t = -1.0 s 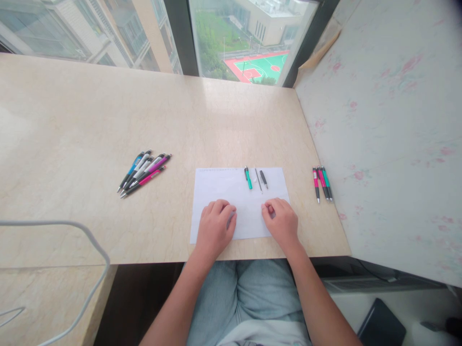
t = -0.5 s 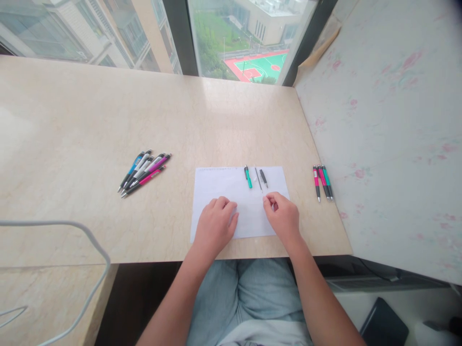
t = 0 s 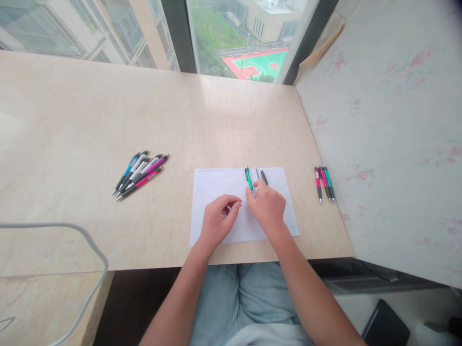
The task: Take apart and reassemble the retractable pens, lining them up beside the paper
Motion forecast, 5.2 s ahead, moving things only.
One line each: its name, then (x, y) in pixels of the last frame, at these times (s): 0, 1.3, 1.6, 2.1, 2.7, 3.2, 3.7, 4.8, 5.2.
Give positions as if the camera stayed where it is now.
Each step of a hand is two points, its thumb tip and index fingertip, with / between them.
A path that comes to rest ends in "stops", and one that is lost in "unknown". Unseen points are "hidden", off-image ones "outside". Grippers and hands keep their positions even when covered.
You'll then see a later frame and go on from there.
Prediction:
green retractable pen barrel: (249, 179) (220, 196) (209, 193) (212, 193) stops
thin ink refill: (258, 175) (258, 175) (258, 175) (258, 175) (258, 175) (258, 175) (258, 175) (245, 188) (239, 191)
small white plastic pen piece: (255, 181) (255, 181) (255, 181) (254, 181) (236, 193) (225, 198) (222, 198) hidden hidden
left hand: (238, 204)/(242, 205) (220, 197)/(224, 198) (204, 191)/(209, 193) (206, 192)/(211, 195) (208, 193)/(213, 194) (213, 195)/(217, 193) (211, 196)/(215, 192) (214, 194)/(216, 193) (214, 194)/(216, 192)
right hand: (250, 189)/(254, 189) (253, 202)/(251, 201) (262, 185)/(260, 183) (257, 183)/(256, 184) (239, 194)/(238, 194) (230, 201)/(224, 202) (225, 202)/(222, 202) (254, 197)/(253, 199) (251, 198)/(249, 202)

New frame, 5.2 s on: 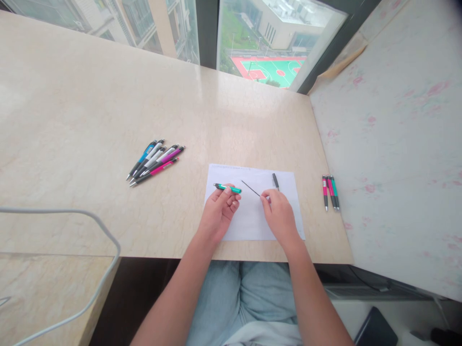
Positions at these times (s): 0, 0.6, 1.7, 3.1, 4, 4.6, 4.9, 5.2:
thin ink refill: (252, 189) (263, 199) (253, 198) (244, 192) (244, 193) (246, 193) (248, 194) (250, 195)
right hand: (264, 198)/(261, 201) (281, 207)/(276, 207) (266, 201)/(264, 208) (278, 187)/(273, 179) (268, 196)/(263, 190) (278, 202)/(275, 201) (272, 203)/(269, 202) (267, 202)/(263, 201)

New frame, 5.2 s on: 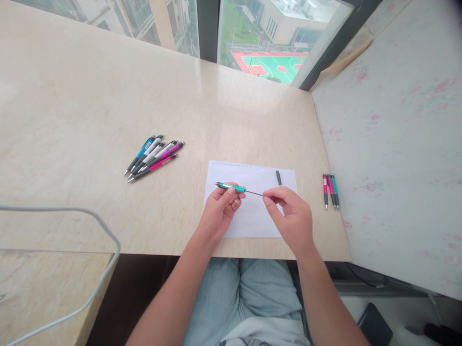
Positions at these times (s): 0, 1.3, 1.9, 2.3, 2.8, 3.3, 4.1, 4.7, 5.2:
black pen grip with silver tip: (279, 178) (278, 190) (278, 198) (263, 197) (262, 198) (260, 199) (261, 199) (263, 199) (263, 202)
left hand: (236, 189)/(236, 187) (235, 188)/(234, 186) (235, 188)/(235, 186) (240, 191)/(240, 189) (241, 191)/(241, 189) (241, 192)/(240, 190) (242, 193)/(241, 191) stops
right hand: (268, 200)/(264, 198) (286, 196)/(286, 192) (289, 206)/(287, 201) (276, 205)/(271, 200) (275, 205)/(269, 202) (272, 207)/(267, 204) (273, 207)/(270, 210) (272, 207)/(270, 203) (276, 204)/(274, 219)

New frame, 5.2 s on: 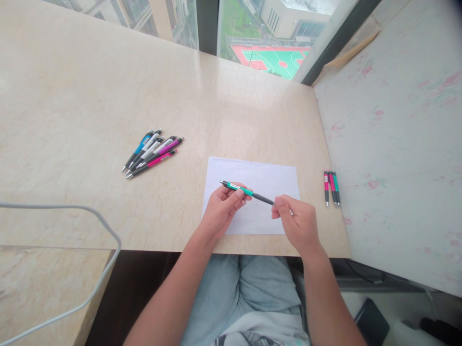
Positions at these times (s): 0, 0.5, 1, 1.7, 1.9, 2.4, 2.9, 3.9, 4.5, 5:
green retractable pen barrel: (238, 188) (238, 188) (239, 189) (238, 189) (237, 189) (239, 191) (238, 186) (303, 191) stops
black pen grip with silver tip: (264, 199) (264, 198) (264, 200) (262, 199) (261, 198) (261, 200) (249, 209) (280, 199) stops
left hand: (245, 192)/(244, 189) (244, 191)/(243, 188) (246, 192)/(245, 189) (245, 191)/(245, 189) (245, 191)/(244, 188) (245, 192)/(245, 192) (244, 189)/(245, 189) (248, 192)/(256, 203) (249, 194)/(254, 202) (251, 198)/(249, 207)
right hand: (277, 201)/(275, 216) (275, 202)/(273, 205) (276, 202)/(274, 214) (273, 202)/(271, 213) (268, 204)/(267, 206) (271, 204)/(269, 217) (253, 214)/(254, 226) (321, 182)/(309, 196) (323, 184)/(313, 198) (324, 183)/(313, 198)

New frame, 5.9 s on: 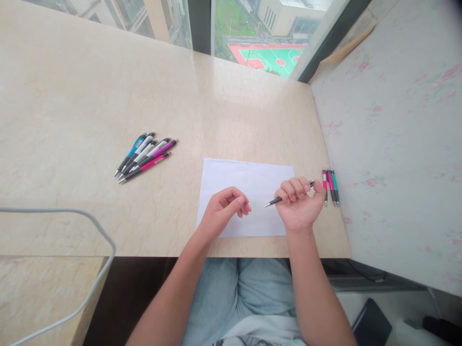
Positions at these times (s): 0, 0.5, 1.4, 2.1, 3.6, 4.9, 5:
green retractable pen barrel: (297, 191) (284, 169) (281, 167) (283, 166) (292, 153) (290, 191) (289, 194)
black pen grip with silver tip: (275, 201) (266, 172) (261, 165) (263, 164) (280, 176) (289, 213) (286, 216)
left hand: (245, 198)/(246, 206) (239, 201)/(244, 198) stops
right hand: (318, 181)/(308, 194) (286, 154)/(265, 163) (256, 155)/(260, 167) (258, 155)/(262, 167) (277, 165)/(273, 166) (293, 190)/(292, 179) (291, 191)/(292, 181)

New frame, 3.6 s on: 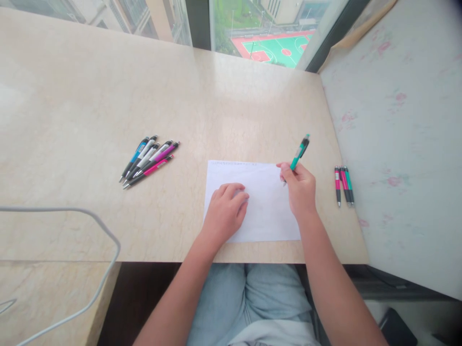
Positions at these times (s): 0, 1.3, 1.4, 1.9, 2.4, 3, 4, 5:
green retractable pen barrel: (300, 152) (299, 193) (298, 196) (316, 188) (328, 179) (330, 181) (332, 176) (334, 178)
black pen grip with silver tip: (288, 177) (298, 217) (296, 220) (319, 214) hidden hidden hidden (335, 194)
right hand: (284, 165)/(280, 166) (302, 192)/(301, 180) (300, 194)/(301, 182) (311, 193)/(313, 189) (331, 189)/(331, 188) (335, 195)/(333, 197) (337, 189)/(336, 188) (345, 196)/(342, 199)

